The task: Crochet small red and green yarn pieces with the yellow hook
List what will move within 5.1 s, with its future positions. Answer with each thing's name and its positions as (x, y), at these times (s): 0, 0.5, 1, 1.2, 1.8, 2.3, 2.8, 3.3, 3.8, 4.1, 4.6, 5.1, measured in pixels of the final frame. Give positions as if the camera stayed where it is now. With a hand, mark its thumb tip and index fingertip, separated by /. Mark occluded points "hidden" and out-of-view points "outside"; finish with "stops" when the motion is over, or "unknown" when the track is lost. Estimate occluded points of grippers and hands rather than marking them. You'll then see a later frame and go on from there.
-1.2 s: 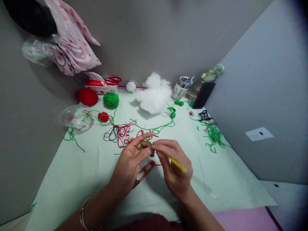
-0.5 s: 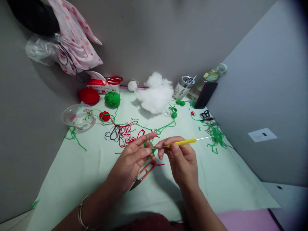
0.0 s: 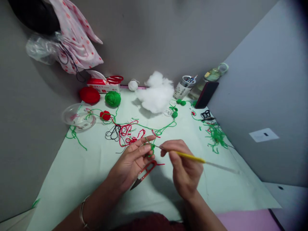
yellow-handled crochet hook: (189, 157) (169, 168) (183, 145) (184, 141) (187, 148) (192, 150) (185, 141) (189, 157) (189, 154) (188, 146) (189, 155) (186, 146)
right hand: (168, 149)/(159, 145) (157, 152)/(151, 146) (166, 143)/(159, 141) (173, 142)/(163, 145) (172, 146)/(163, 147) (172, 145)/(164, 144) (175, 142)/(166, 147) (169, 151)/(160, 148) (170, 150)/(161, 150) (174, 146)/(166, 148) (168, 149)/(161, 146) (172, 144)/(164, 144)

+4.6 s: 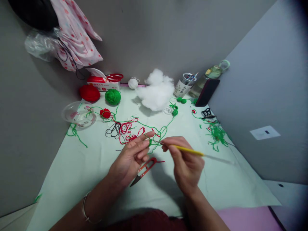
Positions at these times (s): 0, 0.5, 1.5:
yellow-handled crochet hook: (189, 151) (185, 142) (185, 150)
left hand: (153, 141)/(154, 135) (156, 147)/(157, 136) (159, 148)/(159, 135)
right hand: (168, 146)/(160, 142) (172, 141)/(164, 141) (165, 145)/(158, 144)

